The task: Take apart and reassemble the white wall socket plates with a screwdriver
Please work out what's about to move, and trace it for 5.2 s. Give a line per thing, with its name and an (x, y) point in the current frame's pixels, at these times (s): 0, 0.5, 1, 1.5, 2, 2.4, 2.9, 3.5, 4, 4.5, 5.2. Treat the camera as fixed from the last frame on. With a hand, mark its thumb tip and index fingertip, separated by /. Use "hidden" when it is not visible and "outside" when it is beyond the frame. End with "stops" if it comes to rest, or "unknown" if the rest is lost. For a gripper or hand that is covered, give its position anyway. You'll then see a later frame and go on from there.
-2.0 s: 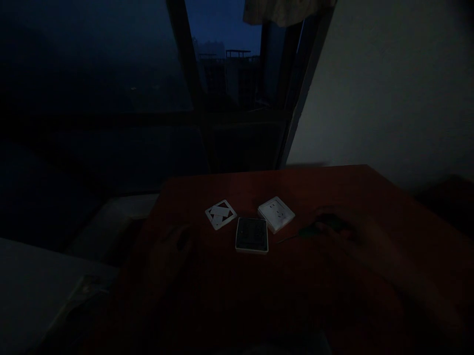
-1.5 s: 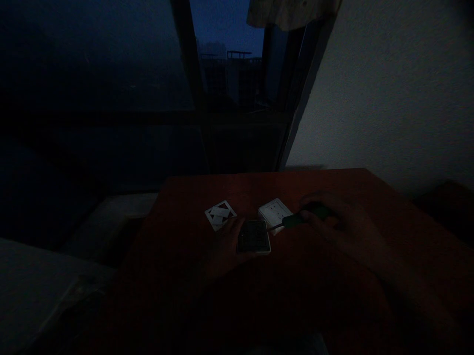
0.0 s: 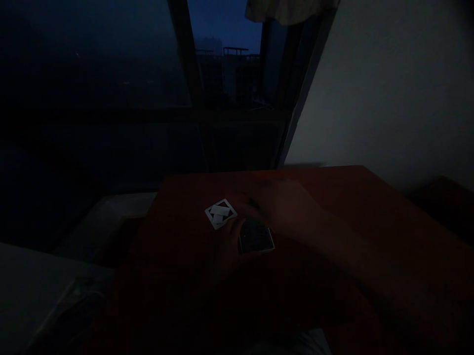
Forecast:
right hand: (240, 206)/(248, 200) (239, 197)/(244, 190) (242, 199)/(242, 187) (247, 197)/(249, 189) (243, 194)/(246, 189) (244, 197)/(243, 189) (244, 202)/(242, 195) (251, 208)/(242, 197) (251, 214)/(239, 198) (251, 207)/(242, 189) (250, 205)/(246, 197)

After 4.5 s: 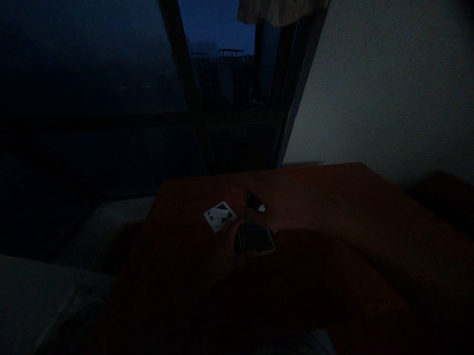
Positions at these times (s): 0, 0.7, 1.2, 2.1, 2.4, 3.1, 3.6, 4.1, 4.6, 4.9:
green-handled screwdriver: (251, 207) (251, 208) (251, 209) (252, 206) (251, 208) (253, 210) (252, 209) (281, 204) (307, 233) (305, 239)
left hand: (255, 252)/(245, 220) (255, 252)/(245, 220) (255, 253)/(246, 219) (255, 252)/(246, 219) (256, 253)/(246, 219) (257, 253)/(246, 221) (256, 252)/(247, 220) (251, 250)/(243, 219) (242, 236)/(246, 241) (246, 235)/(244, 240)
right hand: (248, 209)/(239, 191) (247, 207)/(243, 200) (253, 211)/(243, 199) (249, 206)/(247, 196) (253, 214)/(241, 196) (255, 220)/(242, 206) (255, 220)/(241, 204) (287, 203)/(282, 195) (322, 227)/(321, 228) (320, 232)/(317, 231)

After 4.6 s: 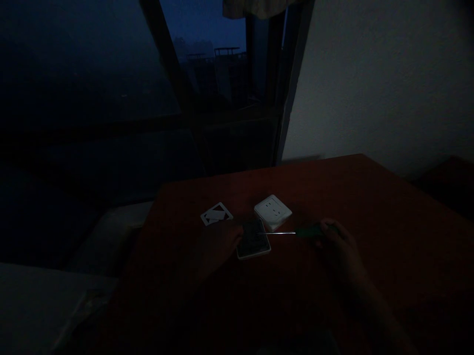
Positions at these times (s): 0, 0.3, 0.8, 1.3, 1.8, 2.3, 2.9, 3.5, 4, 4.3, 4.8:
green-handled screwdriver: (307, 232) (304, 237) (302, 237) stops
left hand: (240, 237)/(244, 242) (244, 236)/(243, 241) (239, 235)/(238, 241) (239, 237)/(238, 244) (240, 240)/(240, 247) (238, 236)/(240, 239) (239, 245)/(242, 237) (239, 250)/(240, 238) (239, 245)/(239, 237) stops
right hand: (322, 225)/(321, 226) (319, 230)/(317, 229) (316, 229)/(314, 230) stops

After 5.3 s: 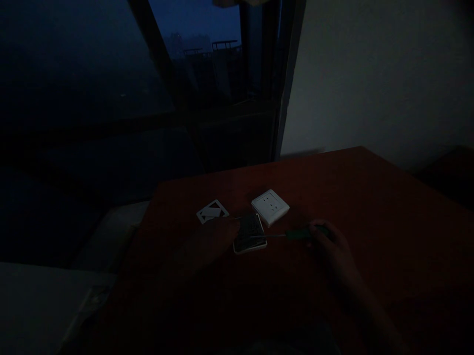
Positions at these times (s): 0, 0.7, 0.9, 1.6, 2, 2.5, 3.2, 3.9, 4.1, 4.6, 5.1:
green-handled screwdriver: (297, 234) (297, 233) (298, 234) (302, 233) (298, 229) (290, 236) (290, 235) (282, 235) stops
dark square switch module: (250, 231) (249, 231) (249, 231) (249, 231) (250, 232) (252, 234) (242, 238) (226, 249) (224, 249) stops
white square mounting box: (250, 240) (250, 240) (250, 240) (250, 240) (252, 240) (256, 242) (254, 239) (254, 239) (254, 238) (223, 227) (193, 215)
left hand: (233, 232)/(236, 236) (233, 226)/(233, 231) (217, 224)/(218, 226) (185, 251)/(189, 245) (251, 253)/(246, 222) (261, 253)/(257, 222) (247, 254)/(245, 218) (235, 265)/(232, 224) (253, 264)/(254, 226) unknown
right hand: (311, 227)/(308, 226) (311, 227)/(308, 226) (312, 227)/(309, 226) (316, 226)/(314, 226) (310, 234)/(305, 229) (294, 242)/(289, 234) (297, 238)/(289, 231) (278, 241)/(275, 234) stops

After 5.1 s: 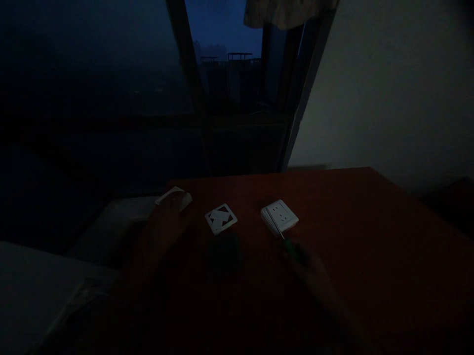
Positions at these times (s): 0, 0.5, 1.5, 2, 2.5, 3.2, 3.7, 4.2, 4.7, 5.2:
green-handled screwdriver: (290, 248) (278, 244) (276, 246) (278, 246) (262, 243) (263, 241) (263, 240) (265, 244) stops
dark square switch module: (224, 253) (245, 250) stops
white square mounting box: (201, 216) (173, 201) stops
white rectangular switch rocker: (220, 215) (220, 215) (223, 214) (248, 245) (251, 247) stops
right hand: (285, 253)/(284, 244) (274, 249)/(271, 242) (273, 252)/(270, 243) (272, 251)/(271, 243) (256, 246)/(255, 240) (256, 243)/(258, 245) (256, 246)/(258, 244) (258, 249)/(257, 243) stops

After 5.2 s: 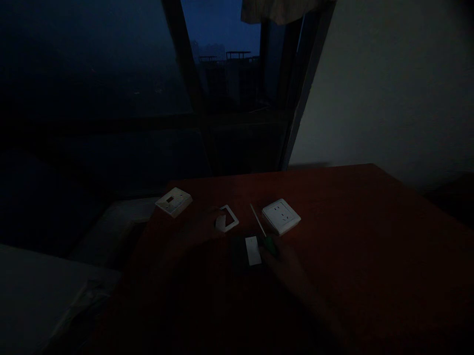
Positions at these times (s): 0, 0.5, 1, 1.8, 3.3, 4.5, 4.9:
white rectangular switch rocker: (221, 223) (237, 247) (242, 252) (242, 251) (245, 254) (243, 252) (243, 250)
left hand: (223, 234)/(228, 214) (241, 263)/(243, 231) (248, 271)/(247, 235) (242, 254)/(238, 235) (244, 251)/(240, 238) (245, 253)/(242, 235) (228, 228)/(222, 208)
right hand: (263, 248)/(259, 244) (263, 248)/(260, 244) (262, 247)/(259, 244) (251, 254)/(255, 231) (257, 246)/(257, 239) (257, 257)/(257, 231) (264, 244)/(263, 238)

